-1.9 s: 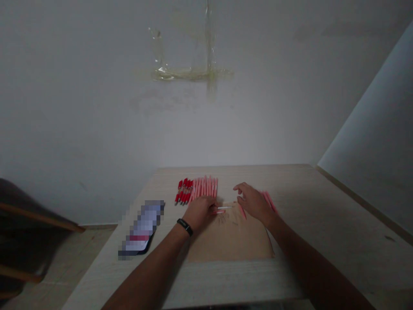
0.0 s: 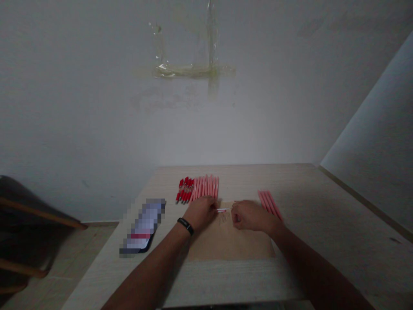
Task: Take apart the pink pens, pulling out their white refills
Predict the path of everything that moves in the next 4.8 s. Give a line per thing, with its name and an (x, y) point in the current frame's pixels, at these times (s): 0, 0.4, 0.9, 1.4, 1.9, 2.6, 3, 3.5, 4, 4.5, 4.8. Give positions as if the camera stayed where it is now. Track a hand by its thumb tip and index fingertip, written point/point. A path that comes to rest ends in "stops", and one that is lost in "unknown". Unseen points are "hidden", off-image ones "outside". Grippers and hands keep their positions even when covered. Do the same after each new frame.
pink pen (main barrel): (244, 212) (244, 212) (244, 212) (244, 212) (241, 208) (242, 207) (240, 204) stops
right hand: (240, 223)/(237, 223) (239, 206)/(238, 206) (236, 209)/(236, 209) (235, 204)/(238, 204) (240, 212)/(246, 209) (242, 212)/(247, 210) (243, 205)/(244, 204) (246, 204)/(242, 201) stops

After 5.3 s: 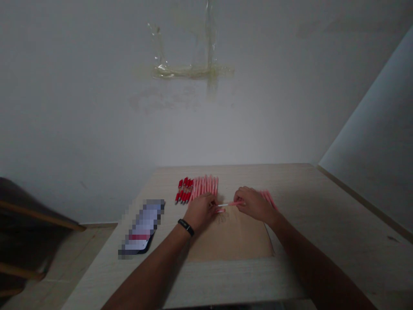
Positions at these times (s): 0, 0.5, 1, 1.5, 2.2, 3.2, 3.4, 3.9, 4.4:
right hand: (241, 204)/(238, 203) (233, 209)/(232, 208) (230, 210)/(230, 209) (231, 210)/(230, 209) (242, 202)/(239, 201) (243, 203)/(240, 202) (244, 203)/(241, 201) (244, 202)/(241, 201) (240, 203)/(237, 202)

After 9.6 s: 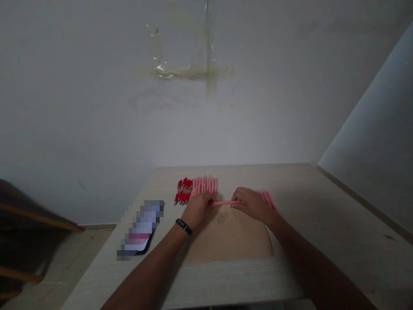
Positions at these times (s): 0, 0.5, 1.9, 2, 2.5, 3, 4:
pink pen (main barrel): (227, 202) (226, 202) (223, 201) (222, 200) (220, 209) (222, 219) (221, 218)
short pink pen tip section: (216, 203) (215, 202) (211, 199) (209, 197) hidden hidden hidden
left hand: (214, 205)/(215, 205) (214, 204)/(214, 204) (212, 200)/(208, 197) (213, 199)/(209, 198) (217, 198)/(215, 198) (223, 205)/(222, 206) (222, 203)/(222, 206)
right hand: (232, 205)/(235, 204) (231, 204)/(234, 204) (231, 205)/(237, 205) (231, 205)/(237, 205) (225, 218)/(228, 220) (224, 212)/(222, 198) (224, 215)/(221, 197)

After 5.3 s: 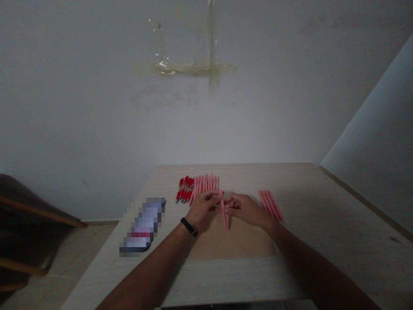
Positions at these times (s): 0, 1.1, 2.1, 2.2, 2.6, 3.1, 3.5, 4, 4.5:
pink pen (main barrel): (223, 211) (234, 206) (235, 205) (237, 204) (238, 205) (237, 205) (237, 203) (234, 201) (228, 210)
left hand: (223, 198)/(224, 196) (213, 212)/(217, 213) (213, 212)/(218, 211) (212, 211)/(218, 211) (212, 212)/(217, 211) (212, 212)/(217, 211) (219, 212)/(219, 210) (229, 214)/(227, 214) (233, 212)/(228, 217)
right hand: (226, 212)/(225, 208) (227, 211)/(228, 212) (228, 209)/(231, 211) (230, 207)/(233, 209) (233, 207)/(235, 210) (231, 208)/(235, 212) (231, 205)/(233, 208) (234, 194)/(235, 189) (230, 199)/(228, 188)

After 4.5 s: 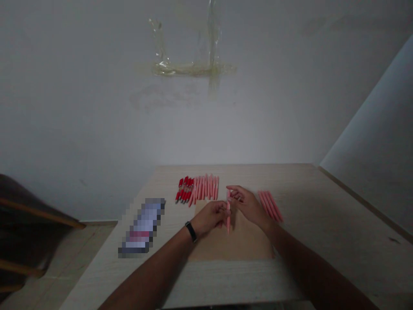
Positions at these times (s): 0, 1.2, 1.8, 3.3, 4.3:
pink pen (main barrel): (228, 211) (228, 212) (232, 212) (280, 206) (278, 205)
left hand: (233, 212)/(228, 217) (233, 214)/(229, 216) (236, 216)/(232, 217) (228, 234)/(231, 217) (231, 223)/(231, 213)
right hand: (230, 199)/(228, 189) (230, 200)/(228, 191) (232, 201)/(229, 189) (278, 195)/(273, 192) (273, 190)/(272, 187)

